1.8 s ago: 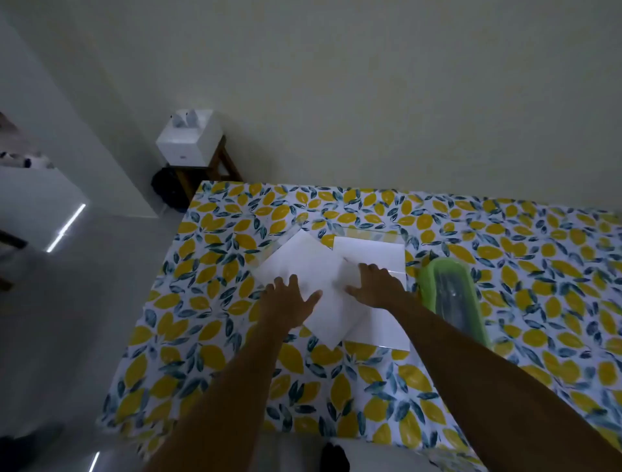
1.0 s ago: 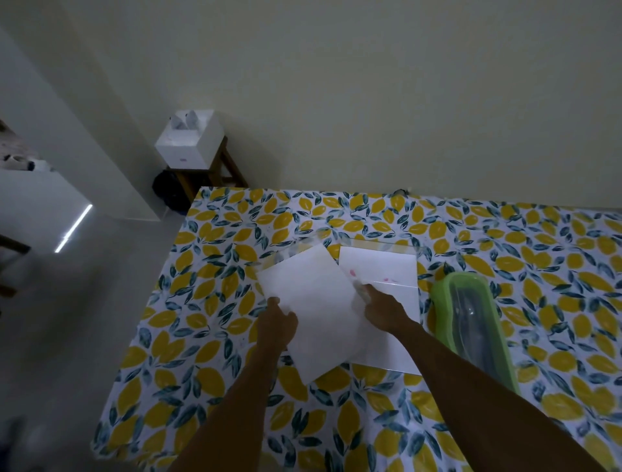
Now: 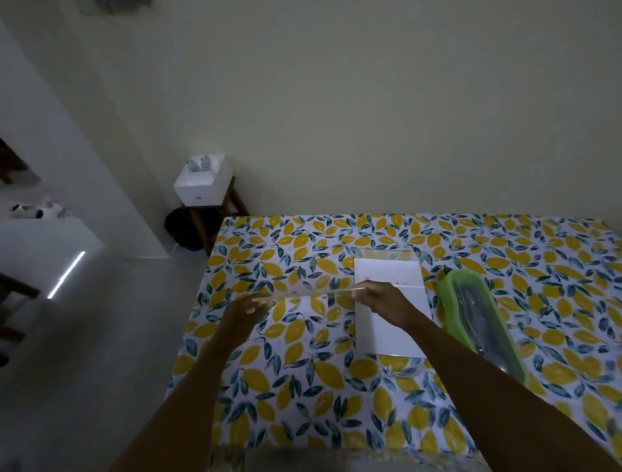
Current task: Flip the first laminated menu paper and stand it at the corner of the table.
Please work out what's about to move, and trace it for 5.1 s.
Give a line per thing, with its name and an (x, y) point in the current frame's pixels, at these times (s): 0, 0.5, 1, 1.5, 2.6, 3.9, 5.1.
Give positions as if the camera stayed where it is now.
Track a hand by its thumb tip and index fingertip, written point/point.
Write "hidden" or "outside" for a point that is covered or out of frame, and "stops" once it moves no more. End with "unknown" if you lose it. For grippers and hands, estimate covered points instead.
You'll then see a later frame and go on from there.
Thai food menu in clear stand: (309, 295) (303, 273) (303, 258) stops
Chinese food menu in clear stand: (391, 309) (391, 309) (391, 309) (391, 309) (382, 310) (403, 267) (397, 253)
left hand: (268, 306)/(272, 307) (269, 269)/(264, 274) (271, 254)/(264, 251) (271, 265)/(261, 259) (377, 319)/(358, 311) (375, 254)/(358, 268) (372, 233)/(365, 243)
right hand: (359, 296)/(355, 297) (347, 264)/(351, 273) (342, 249)/(349, 256) (346, 252)/(347, 256) (420, 326)/(433, 321) (455, 262)/(459, 270) (446, 240)/(448, 248)

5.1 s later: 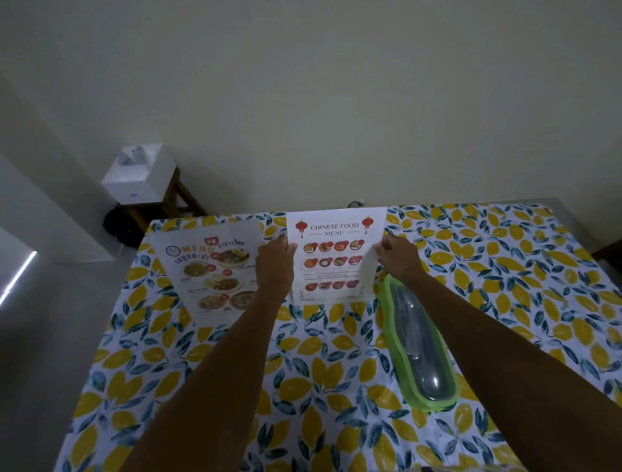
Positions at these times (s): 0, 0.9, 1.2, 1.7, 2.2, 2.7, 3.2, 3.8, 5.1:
Thai food menu in clear stand: (215, 273) (215, 273) (219, 274) (215, 265) (167, 206) (154, 188) (161, 188) (164, 188) (165, 193)
Chinese food menu in clear stand: (334, 256) (346, 248) stops
left hand: (295, 242)/(289, 253) (210, 291)/(190, 296) (195, 292)/(172, 287) (186, 285)/(175, 281) (139, 222)/(130, 220) (128, 201)/(121, 198) (134, 200)/(129, 196) (141, 203)/(134, 205) (175, 202)/(156, 190)
right hand: (377, 244)/(381, 252) (283, 297)/(289, 290) (256, 289)/(269, 281) (254, 272)/(264, 273) (210, 216)/(221, 219) (188, 198)/(199, 201) (190, 196)/(200, 200) (197, 202)/(201, 206) (191, 201)/(214, 186)

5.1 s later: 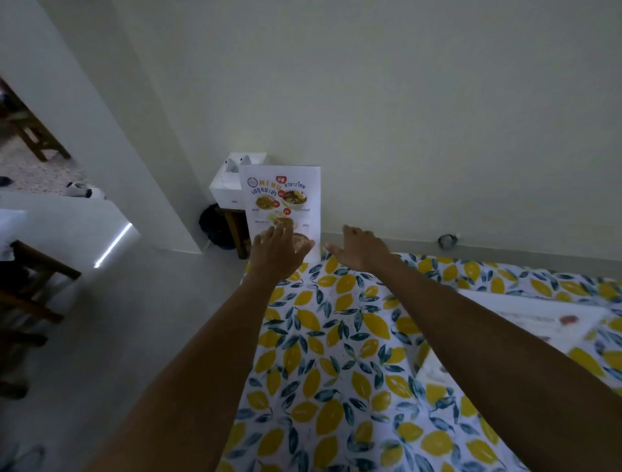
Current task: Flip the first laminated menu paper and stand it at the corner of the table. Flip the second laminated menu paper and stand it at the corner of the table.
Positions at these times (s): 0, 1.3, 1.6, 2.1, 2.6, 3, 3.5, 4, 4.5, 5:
Chinese food menu in clear stand: (520, 326) (483, 336) (477, 332) (502, 320) outside outside outside outside outside outside
left hand: (310, 242)/(288, 224) (469, 358)/(431, 322) (452, 348)/(438, 331) (472, 336)/(464, 319) outside/(611, 286) outside outside outside outside outside
right hand: (327, 244)/(347, 226) (559, 381)/(584, 374) (551, 372)/(562, 366) (595, 359)/(601, 360) outside outside outside outside outside outside

